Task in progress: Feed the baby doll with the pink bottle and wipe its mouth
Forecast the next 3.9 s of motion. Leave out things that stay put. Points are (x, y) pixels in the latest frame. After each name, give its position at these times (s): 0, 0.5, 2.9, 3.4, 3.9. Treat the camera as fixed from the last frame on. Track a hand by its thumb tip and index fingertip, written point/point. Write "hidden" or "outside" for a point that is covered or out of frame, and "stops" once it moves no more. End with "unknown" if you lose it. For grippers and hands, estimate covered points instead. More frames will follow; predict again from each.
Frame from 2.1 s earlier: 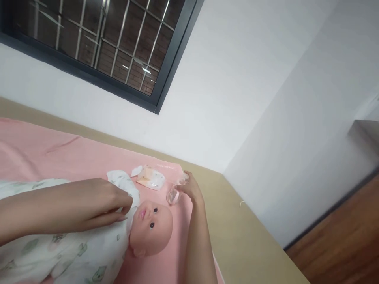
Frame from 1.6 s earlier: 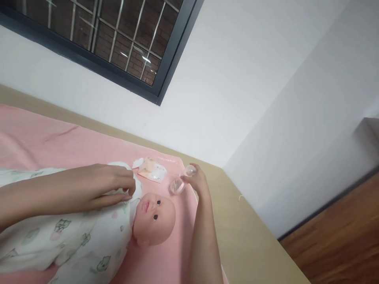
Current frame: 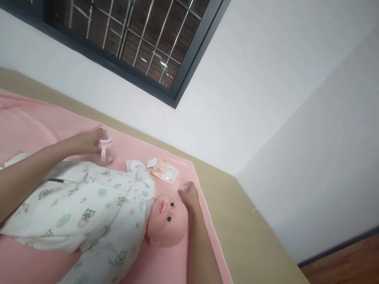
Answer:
baby doll in white onesie: (98, 209) (98, 209) (94, 217) (87, 209) (91, 209)
left hand: (103, 146)/(105, 140) (102, 148)/(104, 138) (187, 179)/(186, 185) unknown
right hand: (180, 192)/(185, 185) (182, 184)/(189, 179) (139, 213)/(148, 203) (119, 223)/(133, 219) (131, 234)/(136, 222)

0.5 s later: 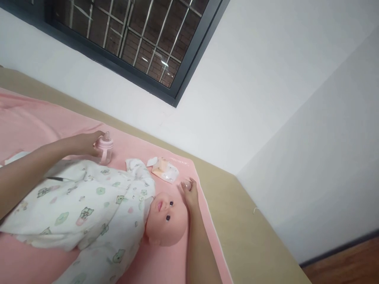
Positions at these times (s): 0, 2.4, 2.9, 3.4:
baby doll in white onesie: (97, 207) (93, 215) (87, 207) (90, 208)
left hand: (102, 147)/(104, 137) (186, 178)/(185, 184) unknown
right hand: (182, 183)/(189, 178) (138, 211)/(147, 201) (118, 221)/(133, 218) (130, 232)/(135, 221)

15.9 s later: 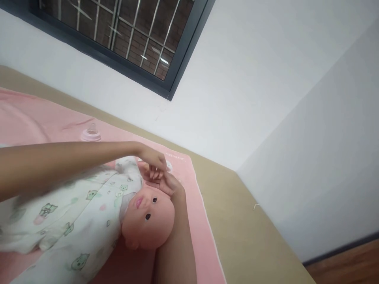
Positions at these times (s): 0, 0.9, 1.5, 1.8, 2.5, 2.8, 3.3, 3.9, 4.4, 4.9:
white wipe: hidden hidden (132, 156) (127, 168) (128, 193) (130, 200) (130, 197) (132, 194) (135, 192) (135, 198)

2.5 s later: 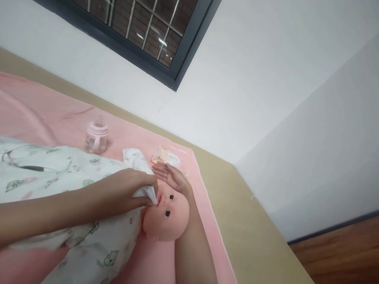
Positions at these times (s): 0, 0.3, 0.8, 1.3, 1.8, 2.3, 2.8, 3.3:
white wipe: (147, 192) (150, 199) (149, 196) (150, 192) (153, 191) (155, 197) (153, 196) (154, 193)
left hand: (147, 199)/(152, 202) (145, 197)/(150, 206) (144, 192)/(148, 202) (146, 187)/(149, 198) (145, 183)/(154, 196) (144, 188)/(158, 199) (146, 189)/(158, 202) (144, 186)/(159, 198)

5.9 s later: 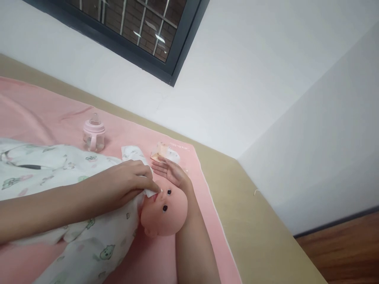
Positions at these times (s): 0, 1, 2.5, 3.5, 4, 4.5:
pink baby bottle: (94, 134) (94, 134) (94, 134) (90, 134) (89, 134) (88, 121)
white wipe: (150, 191) (139, 160) (167, 151) (164, 161) stops
left hand: (143, 182)/(158, 195) (140, 154)/(146, 147) (109, 113)/(113, 107) (91, 135)/(98, 123) (93, 138)/(95, 131) (96, 128)/(96, 112)

